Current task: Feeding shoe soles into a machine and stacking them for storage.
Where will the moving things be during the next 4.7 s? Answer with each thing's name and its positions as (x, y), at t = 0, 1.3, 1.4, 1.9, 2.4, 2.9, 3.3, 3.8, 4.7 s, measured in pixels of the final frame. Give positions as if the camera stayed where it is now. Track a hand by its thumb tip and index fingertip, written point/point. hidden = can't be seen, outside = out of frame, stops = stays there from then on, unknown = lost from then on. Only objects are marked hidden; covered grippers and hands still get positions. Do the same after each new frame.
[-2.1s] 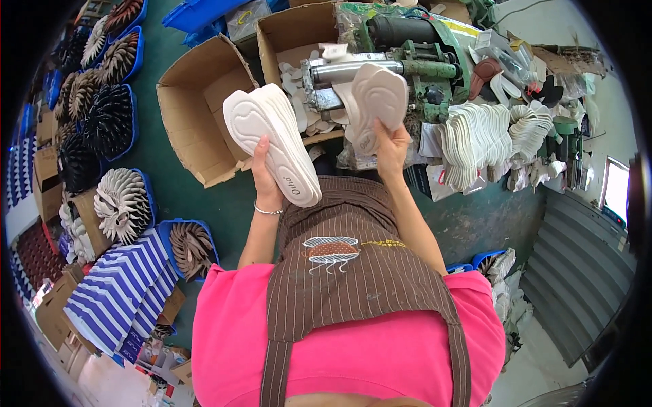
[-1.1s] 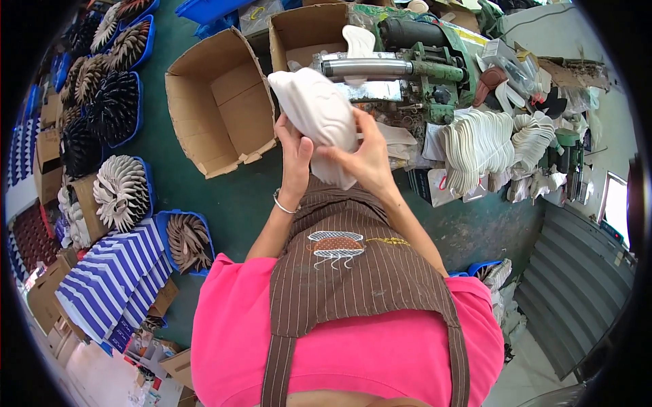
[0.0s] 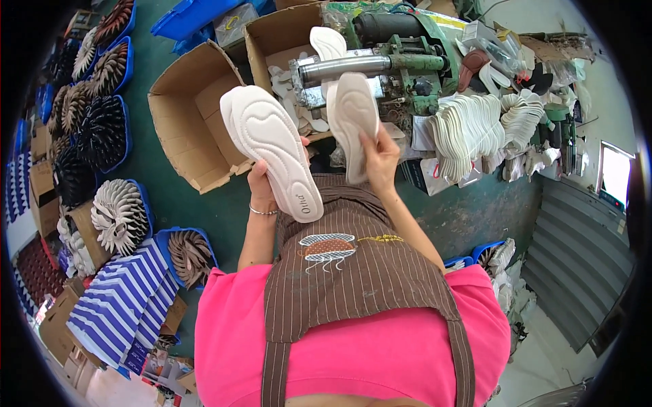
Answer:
stack of white insoles: (273, 149) (275, 136) (276, 136) (284, 140) (290, 142) (302, 139) (299, 140) (298, 138) hidden
few white insoles: (354, 120) (351, 102) (349, 107) hidden hidden hidden hidden hidden hidden
white insole: hidden hidden hidden (345, 137) (359, 116) hidden hidden hidden hidden
white insole: hidden hidden hidden hidden hidden hidden (318, 143) (346, 127) hidden
left hand: (261, 161)/(293, 126) (276, 143)/(275, 124) (278, 145)/(277, 125) (305, 151)/(301, 130) (303, 150)/(301, 131) (310, 144)/(308, 131) (306, 140)/(309, 131) (298, 133)/(312, 125) (307, 134)/(307, 122)
right hand: (364, 126)/(366, 114) (358, 110)/(356, 100) (356, 117)/(354, 108) (354, 130)/(354, 133) (365, 109)/(365, 108) (342, 122)/(339, 121) (336, 131)/(334, 129) (351, 124)/(350, 121) (340, 128)/(343, 118)

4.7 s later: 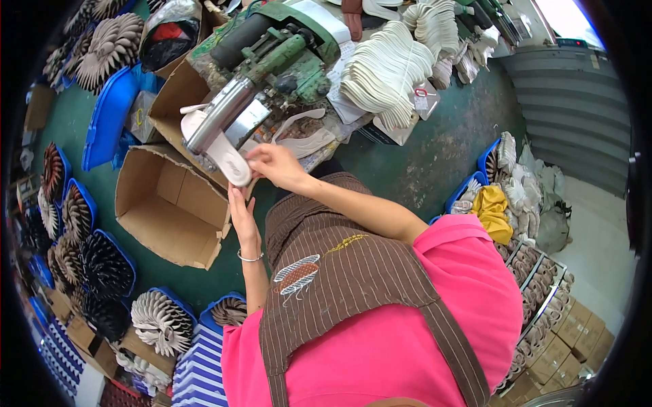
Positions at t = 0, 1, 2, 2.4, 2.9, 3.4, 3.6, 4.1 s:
stack of white insoles: (375, 94) (408, 62) (409, 27) (341, 77) (225, 177) (190, 223) (194, 221) (201, 219)
few white insoles: hidden hidden hidden hidden (269, 140) (260, 124) (280, 151) (270, 161)
left hand: (231, 191)/(231, 176) (405, 75)/(384, 68) (428, 47)/(371, 34) (370, 108)/(302, 101) (253, 185)/(219, 180) (186, 227)/(181, 219) (189, 225)/(186, 214) (199, 225)/(195, 211)
right hand: (257, 163)/(256, 152) (419, 62)/(406, 44) (427, 42)/(398, 28) (378, 103)/(362, 67) (288, 155)/(280, 133) (271, 135)/(267, 124) (285, 154)/(280, 142) (278, 157)/(272, 143)

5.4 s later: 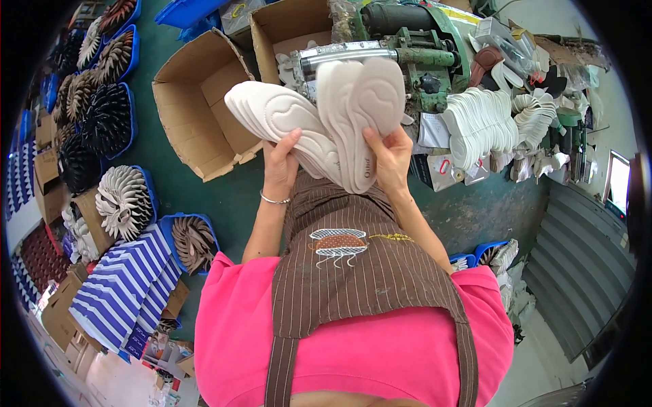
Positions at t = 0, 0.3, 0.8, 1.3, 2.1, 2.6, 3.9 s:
stack of white insoles: (287, 126) (274, 134) (296, 141) (300, 129) (299, 135) (303, 136) (294, 140)
few white insoles: (361, 117) (366, 93) (368, 105) hidden hidden hidden hidden
white insole: hidden hidden hidden (335, 133) (355, 107) hidden hidden
left hand: (294, 132)/(286, 109) (260, 136)/(272, 110) (291, 155)/(299, 126) (322, 137)/(303, 116) (307, 147)/(299, 121) (310, 142)/(305, 123) (293, 135)/(305, 124)
right hand: (364, 130)/(368, 113) (368, 105)/(369, 101) (364, 116)/(362, 111) (338, 135)/(336, 120) (358, 100)/(351, 103) (336, 119)/(336, 117) (347, 120)/(348, 121)

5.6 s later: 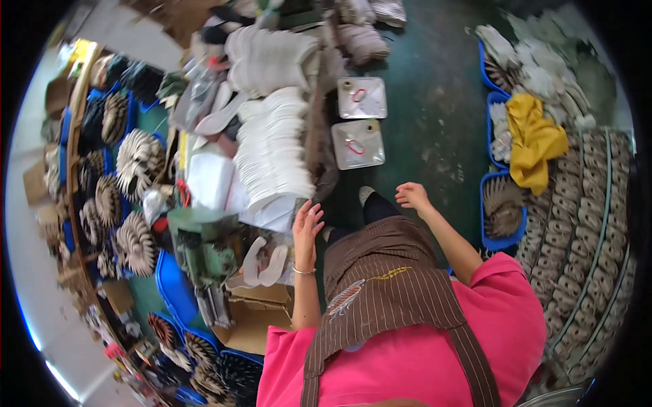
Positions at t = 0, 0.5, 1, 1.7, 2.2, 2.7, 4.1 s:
left hand: (310, 214)/(309, 204) (401, 151)/(402, 145) unknown
right hand: (399, 191)/(395, 191) (432, 250)/(430, 255) (506, 153)/(503, 152) (485, 121)/(482, 126) (494, 33)/(491, 32) outside outside

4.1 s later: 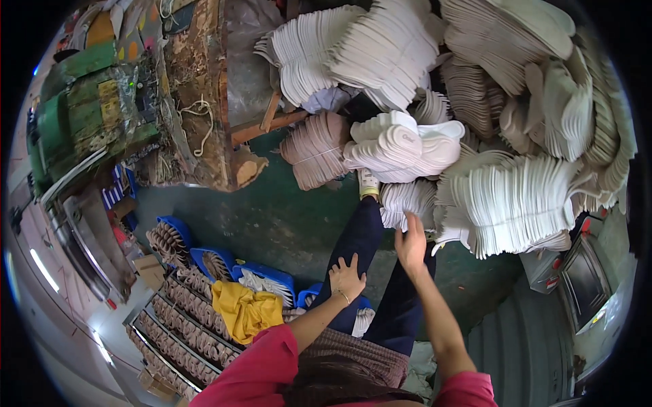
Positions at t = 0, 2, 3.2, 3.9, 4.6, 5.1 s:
tied bundle of white insoles: (385, 53) (385, 53) (382, 61) (387, 77) (379, 73) (379, 73)
right hand: (399, 228)/(405, 212) (312, 43)/(310, 51) (366, 72)/(380, 50) (390, 75)/(396, 54) (434, 159)/(430, 126) (400, 180)/(415, 154)

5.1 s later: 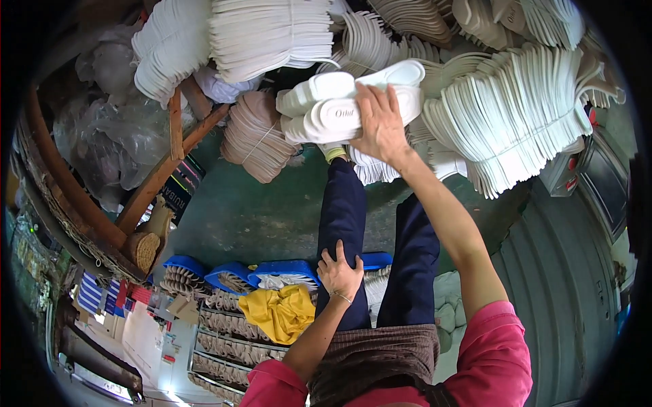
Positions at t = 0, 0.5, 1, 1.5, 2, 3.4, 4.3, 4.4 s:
small bundle of white insoles: (348, 104) (301, 185) (155, 1) outside outside outside hidden hidden
large tied bundle of white insoles: (509, 117) (509, 117) (509, 117) (509, 117) (509, 117) (500, 182) hidden hidden
left hand: (355, 258)/(338, 241) (358, 256)/(341, 241) (345, 246)/(327, 230) (345, 237)/(327, 216) (407, 194)/(387, 184) (386, 221)/(368, 168) unknown
right hand: (356, 136)/(360, 97) (297, 254)/(286, 207) unknown

